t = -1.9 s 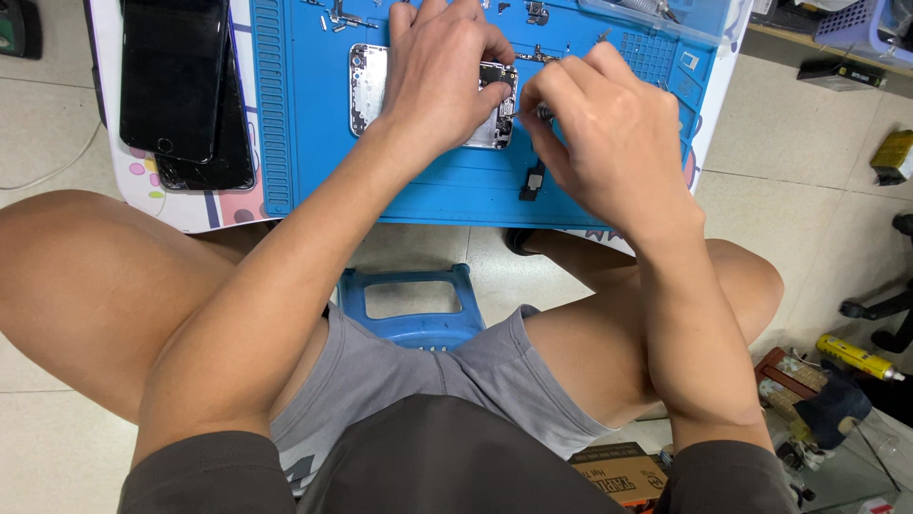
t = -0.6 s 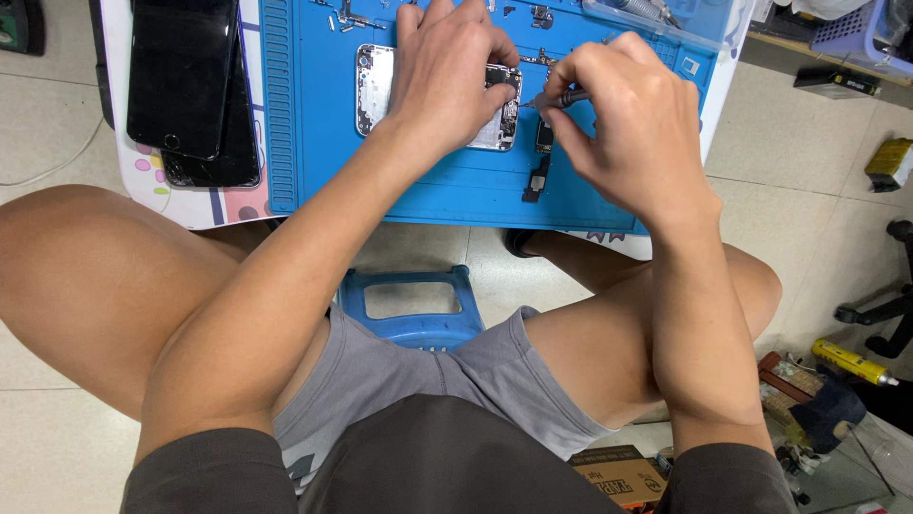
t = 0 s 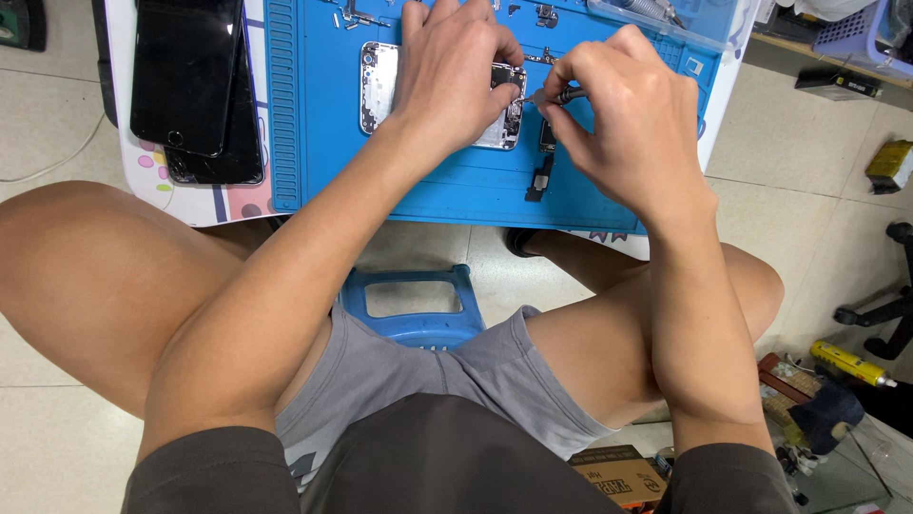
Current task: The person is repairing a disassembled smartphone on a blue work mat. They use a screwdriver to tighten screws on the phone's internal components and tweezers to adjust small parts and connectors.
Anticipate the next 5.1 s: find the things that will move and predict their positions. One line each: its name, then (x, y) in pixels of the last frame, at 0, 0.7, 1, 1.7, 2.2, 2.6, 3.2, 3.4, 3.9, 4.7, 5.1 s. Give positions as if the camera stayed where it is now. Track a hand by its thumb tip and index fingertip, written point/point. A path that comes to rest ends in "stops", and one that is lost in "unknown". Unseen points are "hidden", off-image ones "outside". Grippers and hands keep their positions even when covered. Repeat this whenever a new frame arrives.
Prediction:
silver precision screwdriver: (566, 94) (564, 95) (563, 96) (565, 86) (562, 85) (560, 85) (564, 92) (596, 79) outside stops
curved metal tweezers: hidden hidden hidden hidden hidden hidden hidden hidden (659, 142) (664, 140) (664, 175)
left hand: (523, 89)/(515, 59) (525, 87)/(514, 61) (525, 87)/(513, 61) (524, 88)/(513, 62) (524, 89)/(516, 57) (522, 88)/(515, 59) (522, 88)/(515, 59) (522, 89)/(514, 56) (520, 89)/(518, 59) (505, 93)/(507, 73) (521, 121)/(526, 88)
right hand: (563, 109)/(559, 96) (562, 102)/(558, 97) (561, 103)/(557, 96) (541, 88)/(564, 72) (537, 82)/(558, 64) (543, 75)/(558, 61) (546, 98)/(556, 74) (572, 84)/(593, 67) outside (656, 99)/(666, 97) (672, 126)/(672, 118)

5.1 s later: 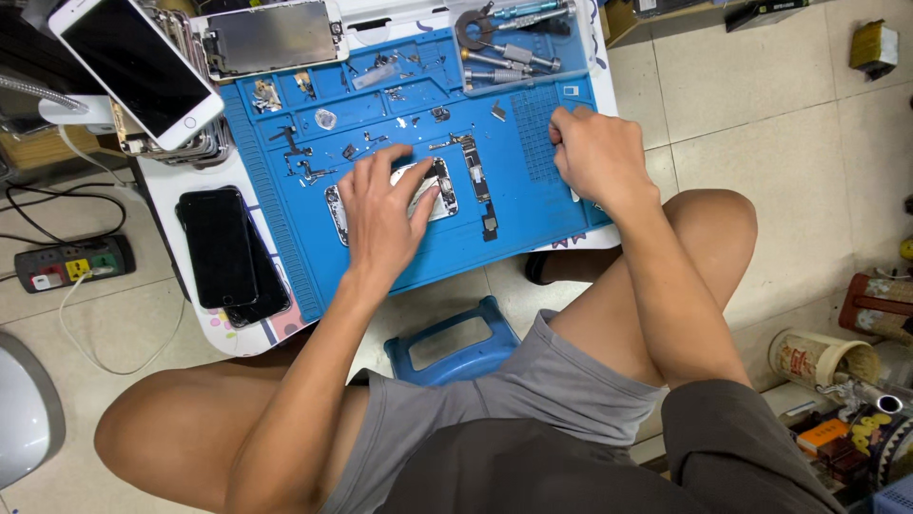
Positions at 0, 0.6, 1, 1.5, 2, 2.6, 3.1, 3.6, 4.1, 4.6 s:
curved metal tweezers: (573, 186) (543, 170) (526, 146) (488, 161) (484, 167) (484, 166) (487, 163) (496, 156) stops
left hand: (434, 187)/(429, 165) (445, 228)/(434, 197) (461, 228)/(438, 178) (464, 228)/(442, 177) (465, 226)/(446, 179) (461, 228)/(444, 182) (459, 226)/(444, 184) (464, 230)/(442, 176) stops
right hand: (564, 148)/(562, 143) (521, 163)/(533, 135) (498, 152)/(500, 143) (466, 164)/(467, 162) (464, 167)/(462, 166) (463, 168)/(460, 169) (465, 165)/(461, 167) (476, 158)/(473, 158) (475, 158)/(474, 160) (470, 162)/(470, 167)

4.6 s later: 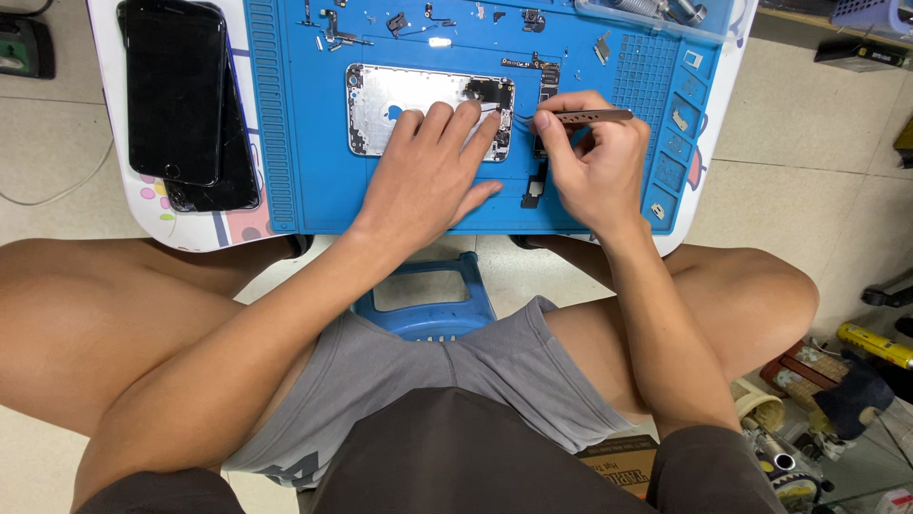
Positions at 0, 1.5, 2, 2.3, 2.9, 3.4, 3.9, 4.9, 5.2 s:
curved metal tweezers: (579, 117) (568, 122) (568, 122) (621, 115) (581, 126) (537, 128) (531, 121) stops
left hand: (500, 186)/(492, 109) (497, 140)/(497, 103) (504, 124)/(497, 109) (506, 123)/(491, 115) stops
right hand: (544, 111)/(540, 116) (536, 112)/(535, 115) (535, 115)/(533, 113) (577, 105)/(574, 101) (566, 126)/(577, 90) (543, 126)/(533, 123) stops

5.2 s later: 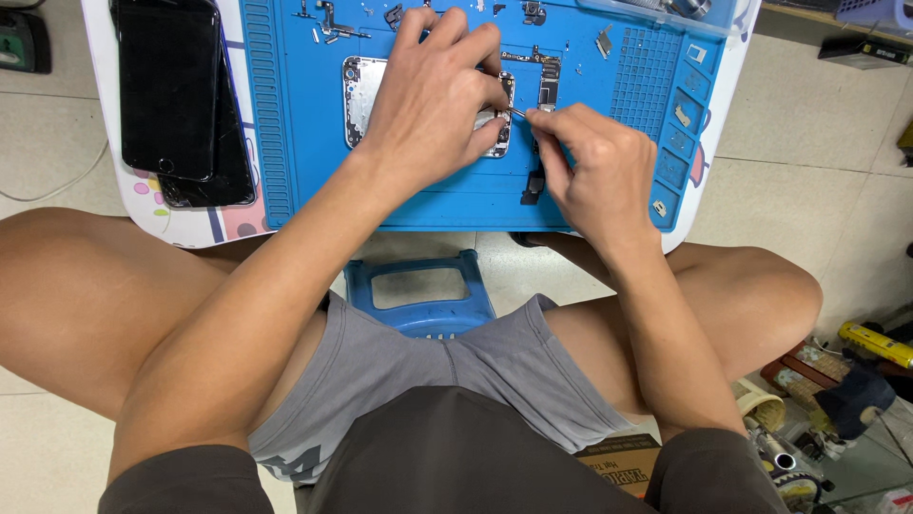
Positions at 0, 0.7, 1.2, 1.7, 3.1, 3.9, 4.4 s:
silver precision screwdriver: (692, 6) (692, 6) (692, 6) (692, 6) outside (584, 115) (560, 117)
curved metal tweezers: (531, 117) (549, 114) (549, 113) (650, 100) (632, 152) stops
right hand: (540, 124)/(530, 117) (539, 124)/(531, 117) (541, 125)/(532, 116) (634, 106)/(632, 94) outside (557, 116)/(562, 108) (535, 119)/(535, 114)

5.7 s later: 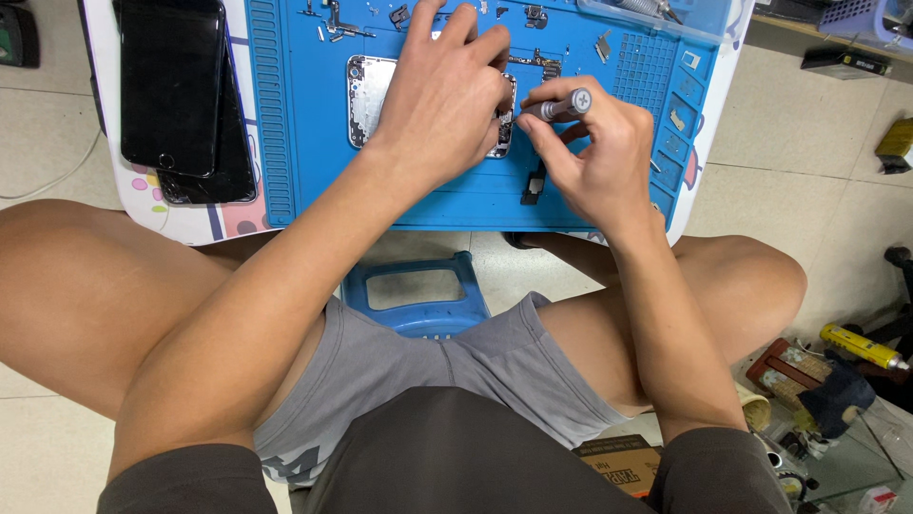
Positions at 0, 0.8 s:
right hand: (525, 112)/(530, 101) (548, 102)/(550, 100)

